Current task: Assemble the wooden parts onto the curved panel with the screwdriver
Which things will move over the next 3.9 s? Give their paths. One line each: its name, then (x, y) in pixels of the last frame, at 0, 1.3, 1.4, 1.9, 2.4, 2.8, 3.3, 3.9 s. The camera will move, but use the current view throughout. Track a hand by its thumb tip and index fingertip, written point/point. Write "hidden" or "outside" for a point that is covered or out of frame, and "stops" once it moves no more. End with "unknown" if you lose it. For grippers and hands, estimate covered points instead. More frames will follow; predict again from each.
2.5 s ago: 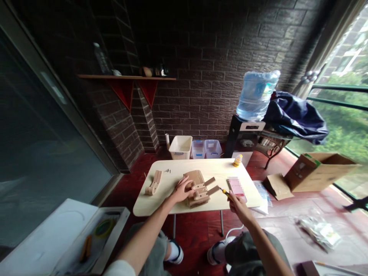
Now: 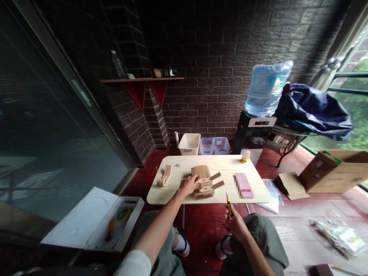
yellow and black screwdriver: (229, 206) (226, 184) (225, 182) stops
left hand: (199, 181)/(198, 178) (185, 182)/(187, 179) (186, 185)/(187, 181) (189, 185)/(190, 182) (177, 165)/(178, 162) (176, 163)/(178, 161) (180, 163)/(179, 163) (181, 158)/(182, 158)
right hand: (230, 206)/(226, 207) (225, 185)/(226, 187) (225, 183)/(226, 185) (227, 189)/(227, 189) (228, 190)/(227, 191) (232, 184)/(229, 183) (231, 184)/(227, 184) (229, 183)/(225, 184)

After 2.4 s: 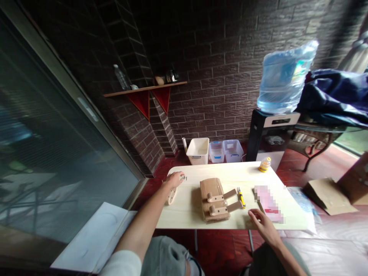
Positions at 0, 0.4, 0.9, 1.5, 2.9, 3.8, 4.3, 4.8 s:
small dark screw: hidden hidden (185, 174) (189, 170) (221, 201) (224, 201) stops
left hand: (183, 181)/(184, 176) (183, 177)/(185, 174) (188, 176)/(186, 176) (188, 171)/(189, 170) (219, 203)/(218, 197) (223, 204)/(225, 201) (225, 206)/(228, 201) (226, 205)/(225, 201)
right hand: (250, 215)/(248, 214) (254, 206)/(249, 202) (252, 206)/(246, 204) (249, 205)/(245, 205) (225, 206)/(224, 203) (228, 205)/(225, 198) (230, 206)/(226, 198) (229, 206)/(227, 201)

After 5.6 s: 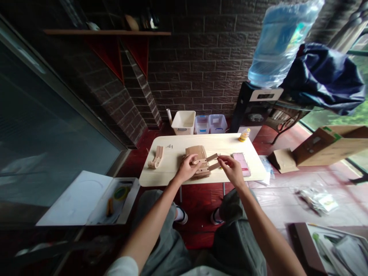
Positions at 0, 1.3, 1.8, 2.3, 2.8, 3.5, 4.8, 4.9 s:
small dark screw: (218, 158) (211, 168) (211, 169) (208, 171) (215, 163) (219, 165) (221, 170) (222, 170)
left hand: (201, 164)/(199, 157) (200, 175)/(195, 158) (200, 175)/(196, 158) (199, 175)/(196, 158) (202, 176)/(194, 158) (197, 175)/(190, 162) (184, 165)/(178, 161) (186, 167)/(182, 163)
right hand: (220, 160)/(218, 158) (213, 170)/(212, 169) (213, 172)/(212, 170) (211, 173)/(210, 171) (216, 165)/(217, 164) (220, 165)/(221, 165) (223, 171)/(224, 170) (224, 171)/(225, 170)

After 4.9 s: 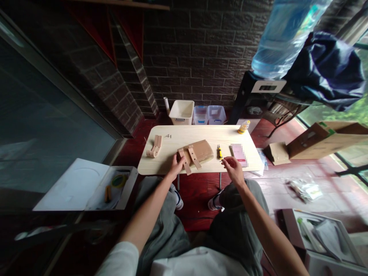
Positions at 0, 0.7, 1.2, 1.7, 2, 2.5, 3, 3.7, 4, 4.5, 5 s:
brown panel with two wooden hooks attached: (195, 154) (199, 139) (197, 137) (199, 137) (199, 136) (199, 137) (198, 136) (200, 137) (199, 136) stops
small dark screw: (222, 160) (208, 131) (203, 129) (210, 127) (210, 127) (210, 127) (209, 127) (210, 127) (210, 127) (210, 128) (196, 137)
left hand: (185, 156)/(181, 153) (187, 135)/(188, 134) (188, 137)/(186, 136) (187, 136)/(188, 135) (186, 134)/(190, 131) (187, 134)/(190, 132) (189, 138)/(188, 131) (194, 141)/(192, 130) (187, 136)/(189, 128) (185, 134)/(185, 133) (192, 141)/(194, 138)
right hand: (223, 161)/(224, 160) (210, 131)/(210, 132) (205, 129)/(205, 130) (212, 125)/(214, 127) (212, 126)/(214, 127) (212, 126)/(214, 127) (211, 126)/(213, 127) (211, 126)/(214, 127) (217, 125)/(219, 126) (212, 127)/(214, 127) (200, 138)/(199, 137)

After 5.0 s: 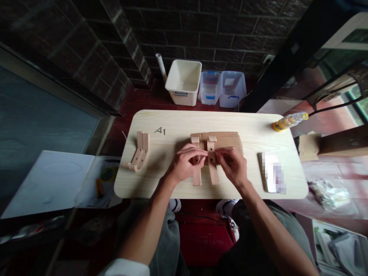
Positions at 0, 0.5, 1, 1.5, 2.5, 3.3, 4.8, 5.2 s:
yellow and black screwdriver: hidden hidden hidden hidden hidden hidden (254, 158) (265, 201)
left hand: (202, 158)/(208, 156) (191, 151)/(201, 155) (197, 153)/(205, 159) (197, 153)/(206, 159) (206, 157)/(211, 157) (208, 163)/(213, 157) stops
right hand: (219, 156)/(217, 154) (219, 160)/(217, 158) (219, 157)/(218, 154) (219, 156)/(218, 154) (217, 164)/(211, 161) (219, 165)/(211, 162) (256, 164)/(256, 163) (264, 198)/(258, 193)

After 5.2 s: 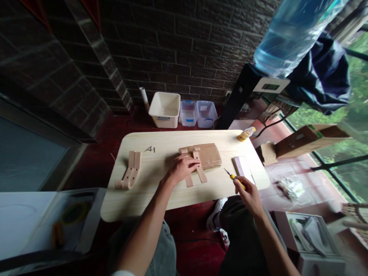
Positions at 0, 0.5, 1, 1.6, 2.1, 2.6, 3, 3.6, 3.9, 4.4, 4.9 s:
yellow and black screwdriver: (235, 179) (235, 181) (216, 164) (211, 161) (210, 162) (207, 160) (206, 157) (205, 160) stops
left hand: (198, 165)/(200, 163) (198, 166)/(200, 165) (197, 167)/(200, 164) (197, 166)/(199, 164) (199, 167)/(199, 166) (198, 167)/(199, 166) (198, 167)/(198, 167) (197, 169)/(199, 167) (192, 172)/(196, 170) (210, 183)/(203, 170) (201, 175)/(200, 170)
right hand: (236, 181)/(234, 182) (234, 183)/(234, 181) (213, 168)/(213, 164) (206, 166)/(207, 162) (205, 167)/(205, 162) (203, 165)/(203, 162) (201, 164)/(202, 161) (203, 166)/(203, 160) stops

